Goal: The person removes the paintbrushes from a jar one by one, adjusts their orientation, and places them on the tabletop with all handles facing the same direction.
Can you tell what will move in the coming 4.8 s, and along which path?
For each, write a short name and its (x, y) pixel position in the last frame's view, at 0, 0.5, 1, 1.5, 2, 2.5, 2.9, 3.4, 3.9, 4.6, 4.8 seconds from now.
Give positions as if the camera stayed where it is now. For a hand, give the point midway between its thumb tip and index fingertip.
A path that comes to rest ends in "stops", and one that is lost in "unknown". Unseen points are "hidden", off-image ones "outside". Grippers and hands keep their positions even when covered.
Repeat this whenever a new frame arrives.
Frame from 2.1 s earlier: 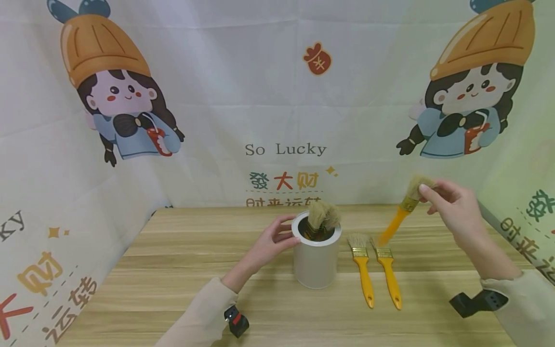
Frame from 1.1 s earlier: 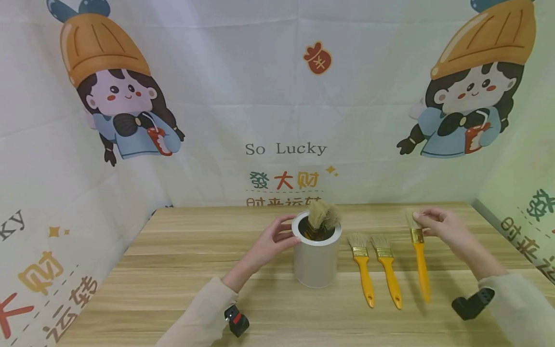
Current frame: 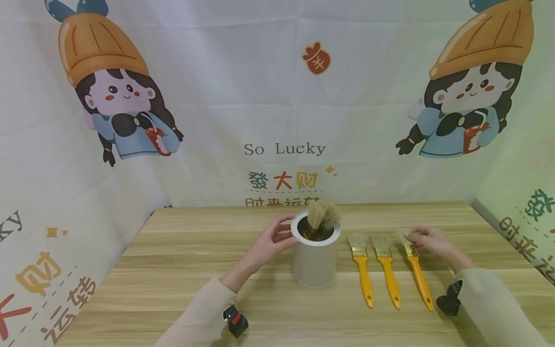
right hand: (389, 231) (389, 231) (392, 226) (381, 221) (360, 223) (341, 219) (329, 218) (324, 215) stops

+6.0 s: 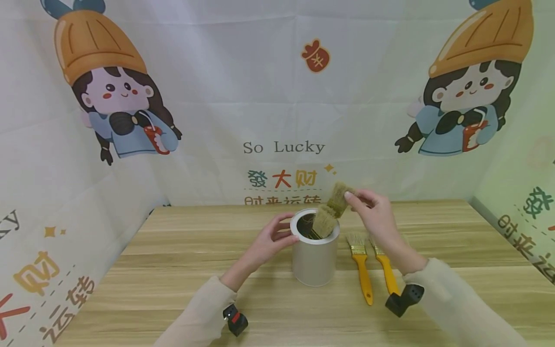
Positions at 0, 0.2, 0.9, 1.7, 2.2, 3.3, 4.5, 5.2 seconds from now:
wide yellow-handled paintbrush: (336, 205) (338, 203) (345, 196) (358, 188) (377, 182) (385, 205) (417, 238) (434, 251)
right hand: (334, 194) (339, 190) (349, 181) (369, 167) (388, 162) (391, 179) (400, 199) (405, 208)

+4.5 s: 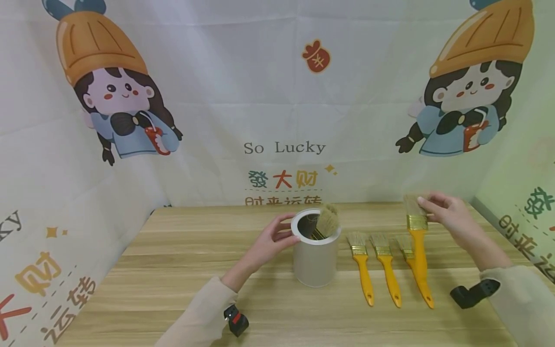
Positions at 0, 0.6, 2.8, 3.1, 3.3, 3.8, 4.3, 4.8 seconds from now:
wide yellow-handled paintbrush: (418, 238) (434, 252) (443, 269) stops
right hand: (401, 199) (406, 208) (414, 229) unknown

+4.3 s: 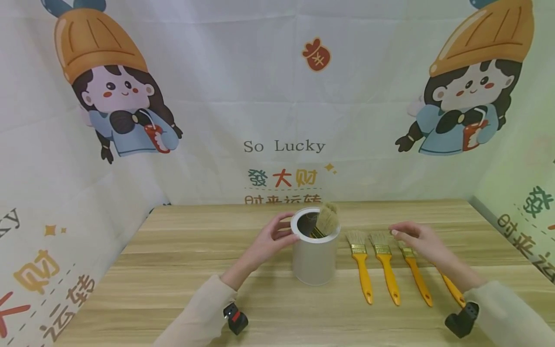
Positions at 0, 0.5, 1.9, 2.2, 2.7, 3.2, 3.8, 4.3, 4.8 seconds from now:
wide yellow-handled paintbrush: (323, 227) (323, 227) (323, 227) (321, 228) (320, 226) (321, 225) (324, 222) (327, 220) (334, 211)
right hand: (377, 225) (359, 231) (325, 220) (321, 220) (319, 215) (320, 213) (322, 209) (327, 199) (338, 186)

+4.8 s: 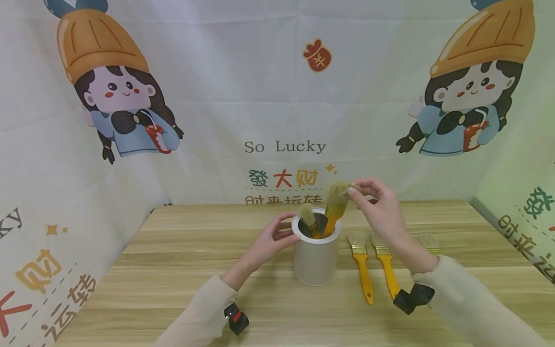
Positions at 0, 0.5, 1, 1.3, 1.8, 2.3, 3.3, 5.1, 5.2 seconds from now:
wide yellow-handled paintbrush: (335, 211) (346, 199) (365, 188) (378, 191) (400, 198) (423, 208) (471, 237) (470, 263) (471, 263)
right hand: (338, 187) (357, 173) (380, 163) (392, 162) (406, 166) (420, 173) (438, 196) (441, 225) (441, 226)

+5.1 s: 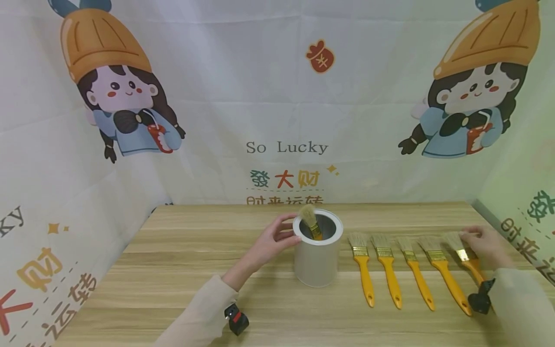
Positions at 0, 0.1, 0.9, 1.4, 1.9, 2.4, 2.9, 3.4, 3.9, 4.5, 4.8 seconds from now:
right hand: (443, 228) (443, 228) (443, 230) (430, 217) (407, 211) (377, 208) (344, 209) (327, 205) (310, 205) (302, 206) (301, 207)

